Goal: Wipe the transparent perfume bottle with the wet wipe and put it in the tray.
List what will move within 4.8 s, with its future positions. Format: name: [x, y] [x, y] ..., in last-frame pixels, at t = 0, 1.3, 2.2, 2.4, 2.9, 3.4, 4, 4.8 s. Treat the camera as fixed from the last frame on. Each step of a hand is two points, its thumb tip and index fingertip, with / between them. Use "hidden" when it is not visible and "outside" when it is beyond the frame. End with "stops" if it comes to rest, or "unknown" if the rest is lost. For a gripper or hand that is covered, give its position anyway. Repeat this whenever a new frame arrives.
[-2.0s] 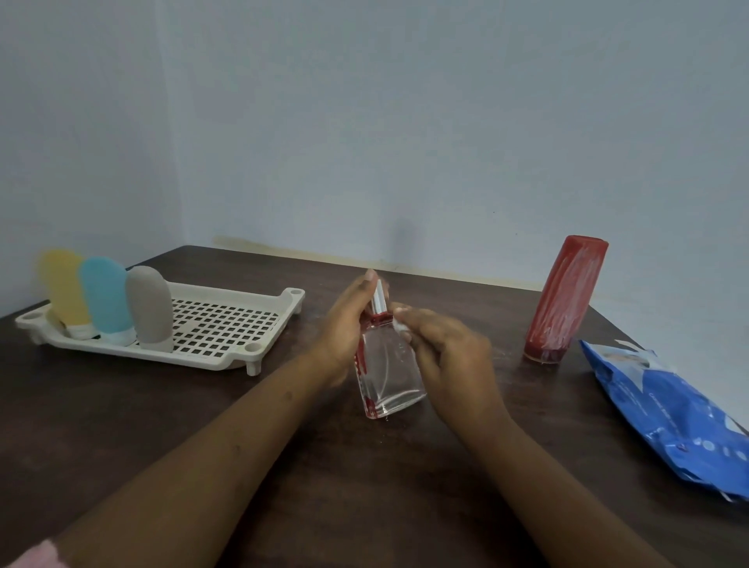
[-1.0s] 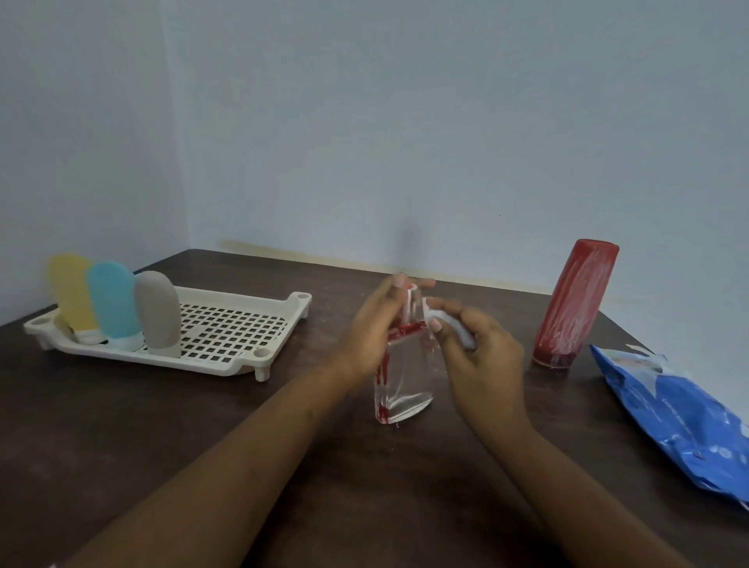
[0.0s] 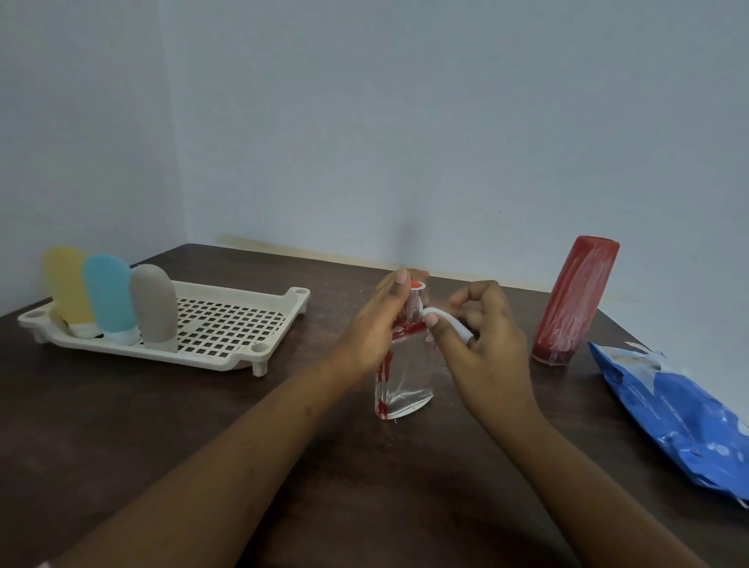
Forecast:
transparent glass perfume bottle: [406, 361] [410, 360] [419, 360] [422, 359] [425, 362] [417, 362] [404, 359] [404, 357]
white wet wipe: [449, 323] [421, 314] [439, 294] [455, 288] [462, 295] [443, 315] [441, 320] [449, 335]
left hand: [404, 271]/[435, 278] [390, 260]/[454, 291] [420, 260]/[460, 297] [426, 274]/[449, 275] [425, 271]/[446, 242] [393, 265]/[447, 300] [414, 294]/[425, 298] [430, 296]/[427, 295]
right hand: [427, 310]/[448, 302] [421, 332]/[408, 314] [432, 288]/[414, 275] [452, 280]/[437, 276] [468, 283]/[437, 280] [425, 310]/[434, 308] [438, 318]/[427, 313] [437, 335]/[429, 328]

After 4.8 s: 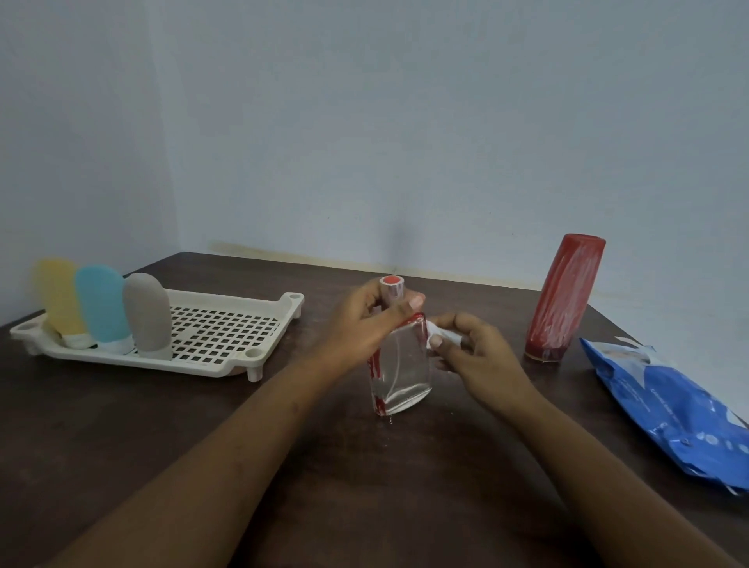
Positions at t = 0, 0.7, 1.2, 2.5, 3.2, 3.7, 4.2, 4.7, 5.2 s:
transparent glass perfume bottle: [398, 357] [375, 340] [345, 303] [408, 300] [415, 349] [409, 352] [402, 351] [393, 348] [385, 338]
white wet wipe: [441, 335] [431, 354] [397, 339] [461, 328] [454, 311] [449, 315] [437, 327] [420, 330] [382, 351]
left hand: [421, 297]/[419, 296] [352, 269]/[362, 281] [289, 247]/[308, 254] [387, 254]/[384, 253] [419, 288]/[413, 290] [423, 287]/[428, 299] [402, 289]/[414, 293] [382, 282]/[398, 282] [371, 282]/[400, 298]
right hand: [429, 335]/[422, 328] [421, 361]/[422, 356] [382, 348]/[386, 338] [458, 317]/[444, 315] [444, 306]/[436, 308] [437, 311]/[433, 306] [423, 322]/[423, 313] [409, 331]/[405, 329] [387, 362]/[372, 348]

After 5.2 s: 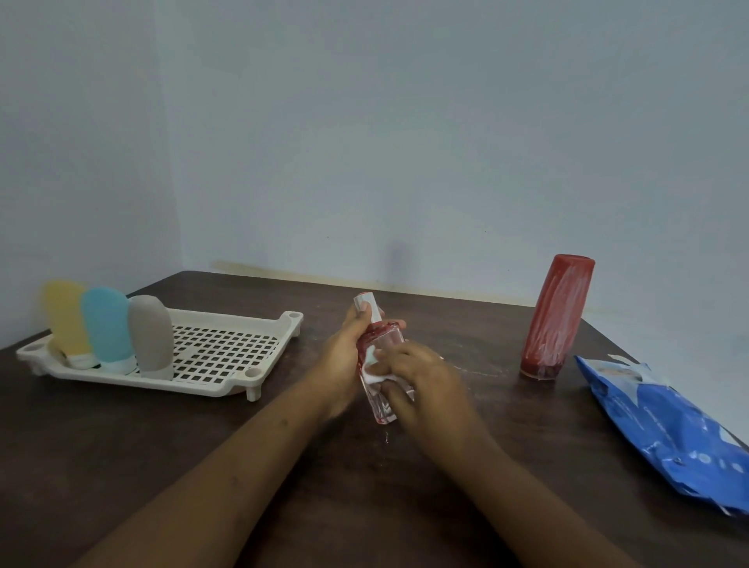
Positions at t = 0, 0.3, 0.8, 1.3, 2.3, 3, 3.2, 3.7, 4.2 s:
transparent glass perfume bottle: [382, 357] [391, 370] [378, 362] [375, 358] [380, 364] [395, 370] [386, 366] [367, 343] [353, 334]
white wet wipe: [378, 370] [426, 357] [388, 401] [377, 417] [407, 366] [431, 350] [427, 379] [419, 356] [401, 358]
left hand: [367, 302]/[396, 318] [374, 305]/[395, 313] [357, 298]/[377, 312] [354, 298]/[371, 311] [360, 299]/[376, 306] [387, 303]/[401, 302] [367, 300]/[382, 298] [317, 283]/[353, 291] [300, 284]/[354, 298]
right hand: [382, 381]/[368, 367] [414, 358]/[412, 350] [378, 408]/[370, 396] [368, 420]/[360, 408] [398, 370]/[391, 360] [420, 348]/[415, 338] [415, 377]/[416, 373] [413, 359]/[416, 352] [394, 363]/[410, 360]

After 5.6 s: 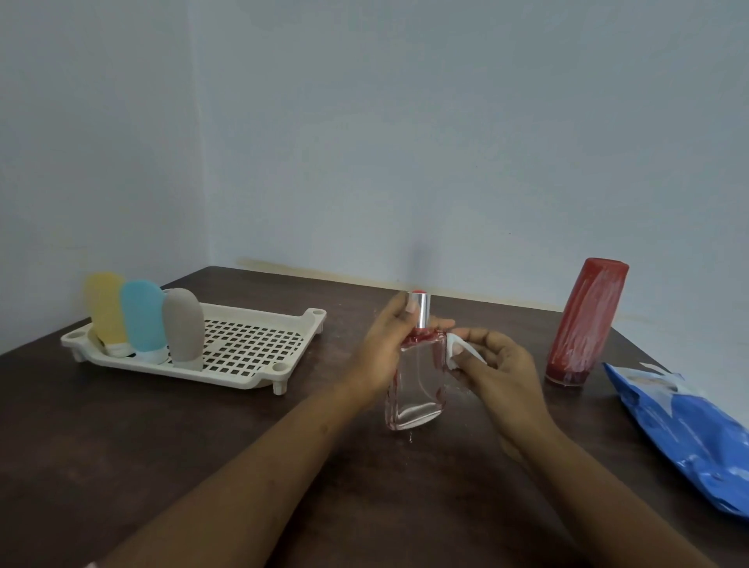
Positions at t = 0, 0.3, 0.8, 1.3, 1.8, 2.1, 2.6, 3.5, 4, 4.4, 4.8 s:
transparent glass perfume bottle: [417, 372] [419, 375] [421, 372] [418, 370] [416, 367] [420, 371] [423, 369] [431, 372] [444, 376] stops
white wet wipe: [461, 350] [465, 343] [462, 367] [444, 317] [440, 345] [436, 310] [472, 339] [463, 336] [477, 342] stops
left hand: [414, 298]/[432, 305] [432, 304]/[451, 306] [440, 307]/[459, 309] [436, 312]/[452, 305] [408, 327]/[439, 309] [418, 309]/[447, 322] [461, 330]/[449, 328] [450, 341]/[459, 325] [452, 333]/[462, 341] [478, 381]/[457, 329] [474, 384]/[457, 325]
right hand: [454, 347]/[447, 335] [453, 336]/[444, 330] [451, 357]/[439, 359] [436, 317]/[435, 303] [428, 348]/[423, 331] [437, 331]/[426, 307] [457, 332]/[449, 336] [457, 338]/[461, 337] [464, 337]/[463, 333] [464, 334]/[453, 328] [464, 332]/[448, 320]

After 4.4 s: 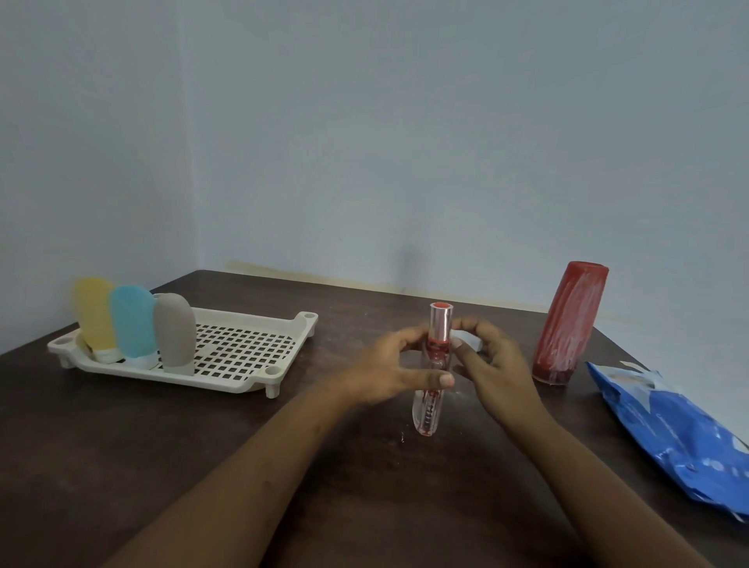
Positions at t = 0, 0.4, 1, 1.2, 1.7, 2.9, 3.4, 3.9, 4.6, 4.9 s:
transparent glass perfume bottle: [432, 377] [432, 377] [419, 373] [398, 337] [362, 320] [373, 328] [417, 349] [391, 335] [303, 292] [239, 321]
white wet wipe: [466, 341] [464, 338] [444, 376] [436, 367] [394, 365] [420, 359] [459, 339] [431, 367] [430, 375] [416, 379]
left hand: [467, 381]/[447, 331] [464, 384]/[446, 327] [444, 346]/[434, 326] [390, 289]/[396, 300] [343, 269]/[331, 285] [342, 273]/[384, 300] [386, 302]/[435, 323] [381, 273]/[365, 283] [359, 289]/[276, 248] [277, 298]/[212, 269]
right hand: [453, 335]/[442, 330] [454, 334]/[438, 322] [436, 369]/[423, 372] [430, 366]/[413, 363] [393, 366]/[400, 361] [410, 355]/[411, 354] [447, 334]/[443, 332] [423, 364]/[421, 361] [423, 371]/[423, 369] [408, 375]/[406, 378]

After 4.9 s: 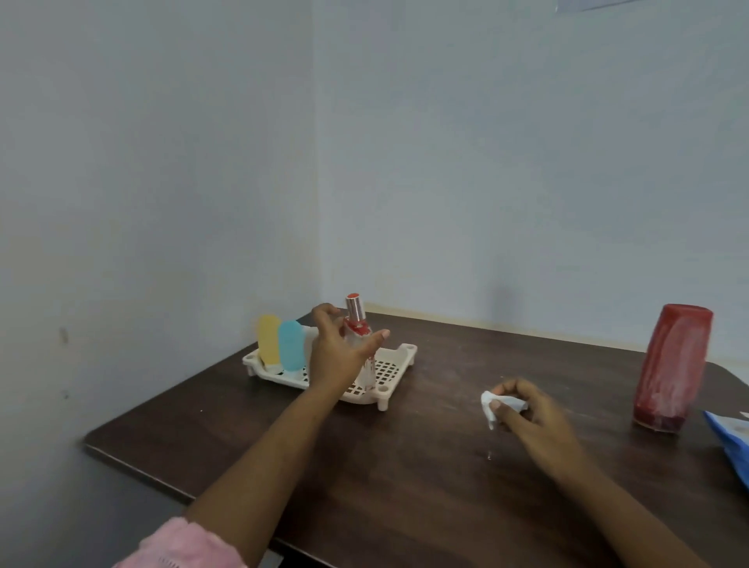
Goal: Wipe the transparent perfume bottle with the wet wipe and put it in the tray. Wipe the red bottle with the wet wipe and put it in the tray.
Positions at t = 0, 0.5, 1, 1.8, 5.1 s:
white wet wipe: [499, 405] [499, 409] [499, 409] [500, 406] [514, 419]
red plastic bottle: [673, 368] [673, 368] [673, 368] [673, 368] [541, 329]
left hand: [387, 333]/[343, 311] [386, 344]/[363, 309] [376, 351]/[371, 295] [364, 351]/[348, 292] [552, 300]/[533, 285]
right hand: [492, 402]/[490, 403] [491, 407]/[492, 407] [490, 407]/[491, 407] [492, 403]/[492, 400] [519, 413]/[500, 407]

